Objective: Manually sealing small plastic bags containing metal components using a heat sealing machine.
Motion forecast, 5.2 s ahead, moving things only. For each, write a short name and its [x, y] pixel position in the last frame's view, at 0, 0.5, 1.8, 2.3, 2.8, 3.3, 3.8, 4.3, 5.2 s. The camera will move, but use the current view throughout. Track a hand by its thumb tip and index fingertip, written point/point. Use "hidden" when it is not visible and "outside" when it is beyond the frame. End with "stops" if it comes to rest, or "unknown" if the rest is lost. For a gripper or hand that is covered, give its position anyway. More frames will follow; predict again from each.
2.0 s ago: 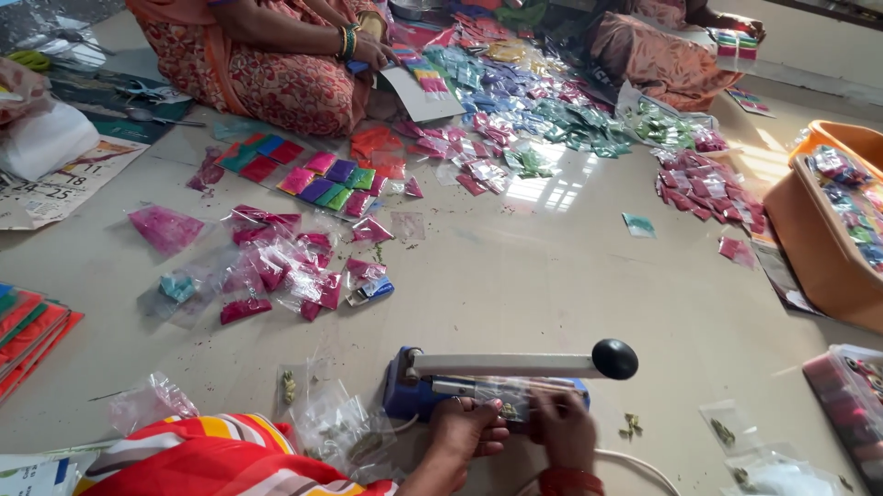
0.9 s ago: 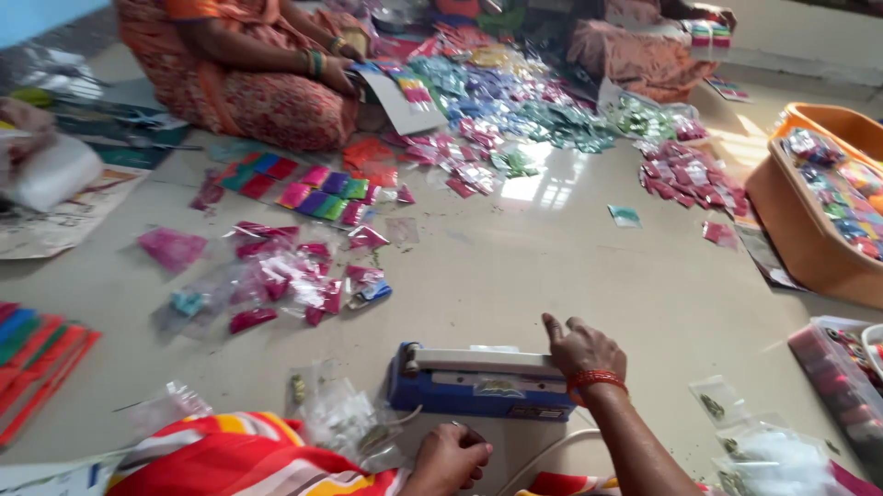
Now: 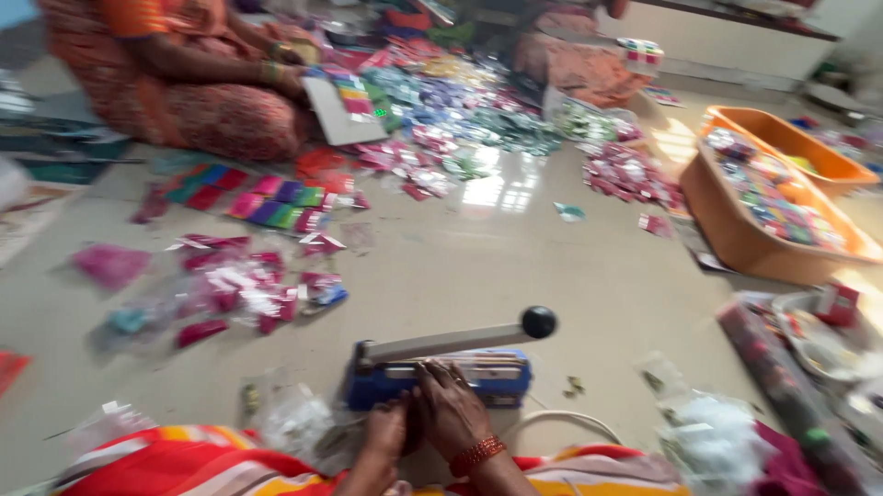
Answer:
small clear bag of metal parts: hidden hidden [435, 417] [425, 429] [422, 430] [427, 412] [439, 396] [443, 390] [436, 372]
left hand: [404, 393]/[416, 401] [413, 359]/[417, 364] [385, 445]/[381, 431] [399, 460]/[388, 418] [389, 474]/[398, 447] [425, 405]/[424, 401] [437, 400]/[435, 398] [431, 392]/[431, 399] [428, 386]/[430, 388]
right hand: [421, 388]/[422, 363] [676, 430]/[743, 430] [460, 408]/[462, 407] [450, 461]/[463, 454] [424, 476]/[425, 471] [455, 382]/[456, 375] [458, 392]/[458, 395] [459, 383]/[469, 393] [478, 309]/[504, 277]

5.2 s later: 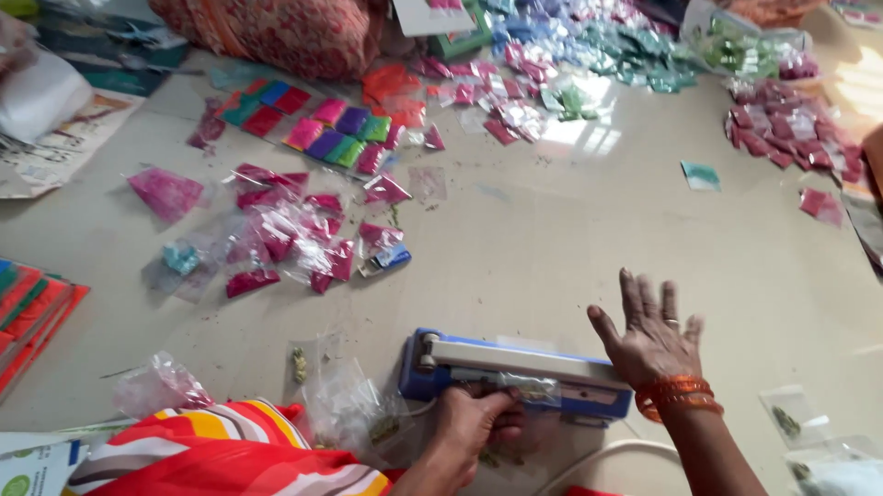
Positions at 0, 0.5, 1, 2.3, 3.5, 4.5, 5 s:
small clear bag of metal parts: hidden hidden hidden [508, 433] [530, 394] [532, 386] hidden
left hand: [515, 393]/[515, 394] [488, 399]/[488, 407] [482, 402]/[484, 405] [473, 443]/[467, 419] [518, 390]/[515, 398] [482, 379]/[504, 402] [472, 363]/[503, 394]
right hand: [590, 312]/[628, 273] [602, 314]/[626, 318] [598, 417]/[635, 377] [515, 458]/[529, 446] [588, 320]/[610, 297] [582, 404]/[608, 364] [508, 413]/[507, 372]

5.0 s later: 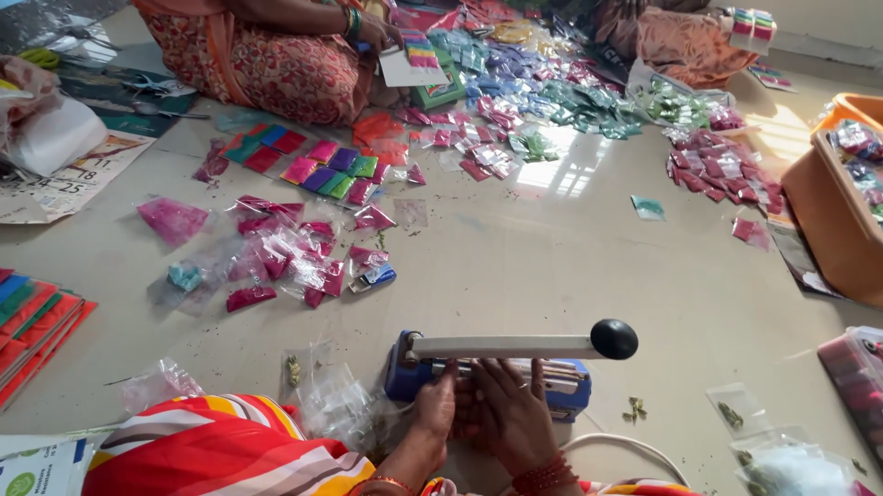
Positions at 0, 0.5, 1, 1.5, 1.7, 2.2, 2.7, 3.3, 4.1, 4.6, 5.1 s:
small clear bag of metal parts: hidden [485, 419] [484, 424] [495, 409] [492, 404] [502, 392] [501, 388] [494, 380] [496, 388] [498, 393] hidden
left hand: [448, 361]/[476, 389] [372, 383]/[366, 366] [471, 439]/[457, 420] [483, 400]/[479, 401] [485, 387]/[476, 398] [491, 393]/[488, 400] [486, 385]/[487, 394] [468, 391]/[472, 396] [450, 382]/[462, 396] [470, 377]/[473, 379] [466, 440]/[458, 417]
right hand: [480, 398]/[477, 363] [517, 431]/[521, 429] [499, 442]/[500, 439] [510, 419]/[508, 421] [509, 401]/[510, 407] [525, 385]/[526, 395] [581, 304]/[595, 293] [550, 315]/[571, 323] [483, 399]/[495, 363] [540, 419]/[539, 422] [509, 444]/[512, 431]

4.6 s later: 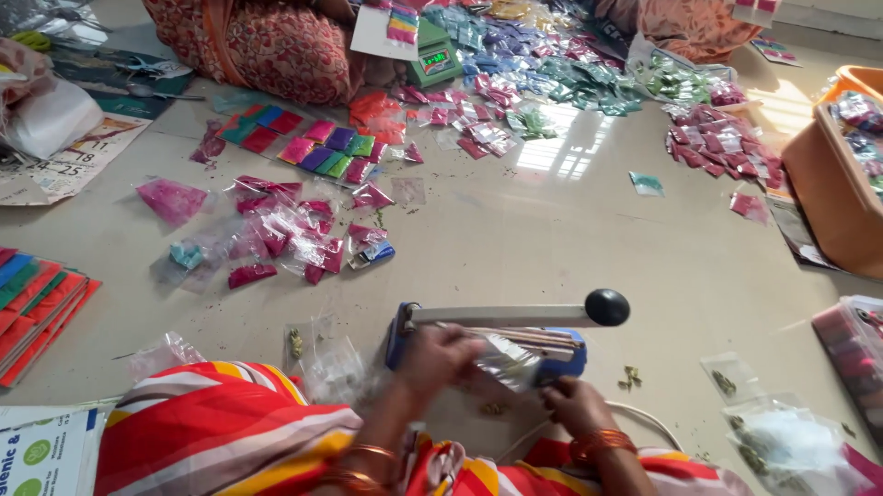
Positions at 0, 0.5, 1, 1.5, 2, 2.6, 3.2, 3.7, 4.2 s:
small clear bag of metal parts: [493, 406] [492, 404] [495, 369] [503, 359] [501, 353] [496, 344] [498, 356] [490, 353] hidden
left hand: [478, 344]/[481, 346] [474, 408]/[466, 386] [489, 359]/[485, 372] [491, 357]/[493, 364] [490, 356]/[490, 365] [466, 349]/[478, 358] [448, 363]/[457, 373] [459, 340]/[474, 354] [417, 370]/[399, 344]
right hand: [545, 389]/[544, 393] [515, 414]/[518, 402] [517, 366]/[517, 372] [528, 357]/[529, 365] [599, 274]/[615, 263] [557, 297]/[574, 300] [543, 361]/[568, 326] [504, 360]/[509, 335] [522, 408]/[520, 399]

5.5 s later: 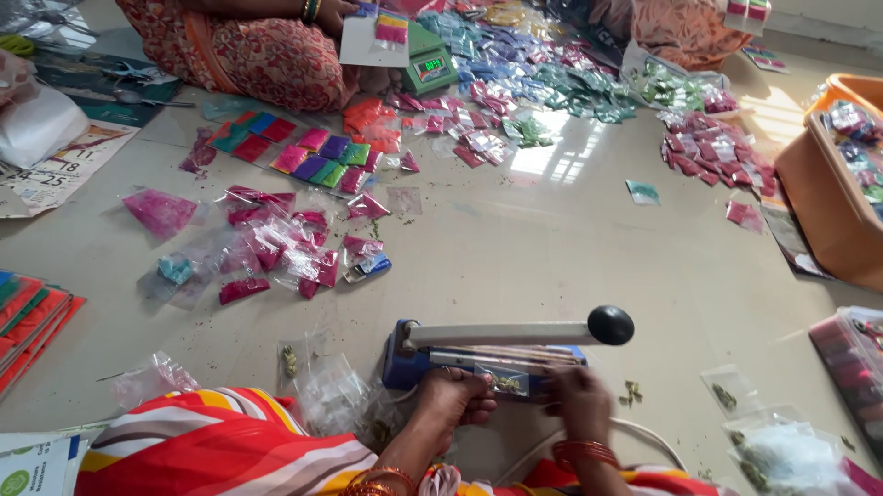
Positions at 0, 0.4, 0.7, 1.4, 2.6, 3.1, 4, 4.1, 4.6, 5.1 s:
small clear bag of metal parts: [504, 380] [496, 356] [497, 350] [507, 367] [507, 367] [507, 367] [507, 367] [507, 367] hidden hidden
small clear bag of metal parts: hidden hidden hidden hidden hidden hidden hidden hidden [475, 404] [490, 386]
small blue stapler: [368, 267] [368, 267] [368, 267] [368, 267] [372, 275] [441, 187] [438, 161] stops
left hand: [488, 377]/[488, 385] [490, 365]/[489, 370] [484, 361]/[485, 365] [464, 368]/[472, 378] [352, 279]/[353, 284] [424, 195]/[420, 197] [441, 358]/[440, 374] [460, 360]/[459, 374] [435, 393]/[411, 373] [481, 372]/[477, 379]
right hand: [560, 367]/[558, 373] [554, 300]/[577, 278] [550, 304]/[567, 293] [543, 372]/[554, 339] unknown

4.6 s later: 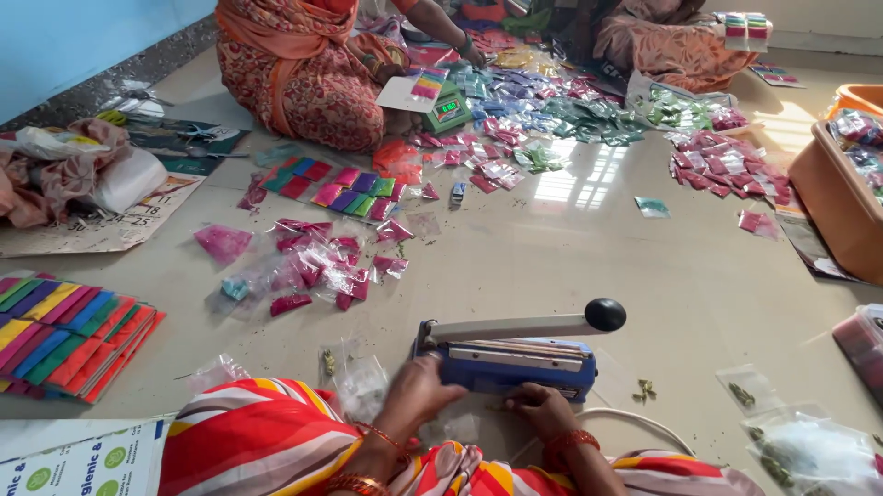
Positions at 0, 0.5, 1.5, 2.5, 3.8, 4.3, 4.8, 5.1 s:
small clear bag of metal parts: [494, 406] [505, 385] [509, 378] [510, 366] [511, 361] [507, 355] [509, 350] [509, 348]
left hand: [454, 389]/[433, 373] [496, 371]/[493, 378] [495, 359]/[497, 373] [500, 363]/[502, 370] [503, 360]/[508, 366] [494, 360]/[497, 366] [487, 355]/[491, 361] [485, 341]/[492, 355]
right hand: [510, 406]/[512, 399] [521, 374]/[524, 379] [527, 366]/[530, 371] [585, 294]/[602, 275] [552, 287]/[577, 267] [561, 274]/[581, 278] [702, 350]/[741, 335] [782, 432]/[880, 413]

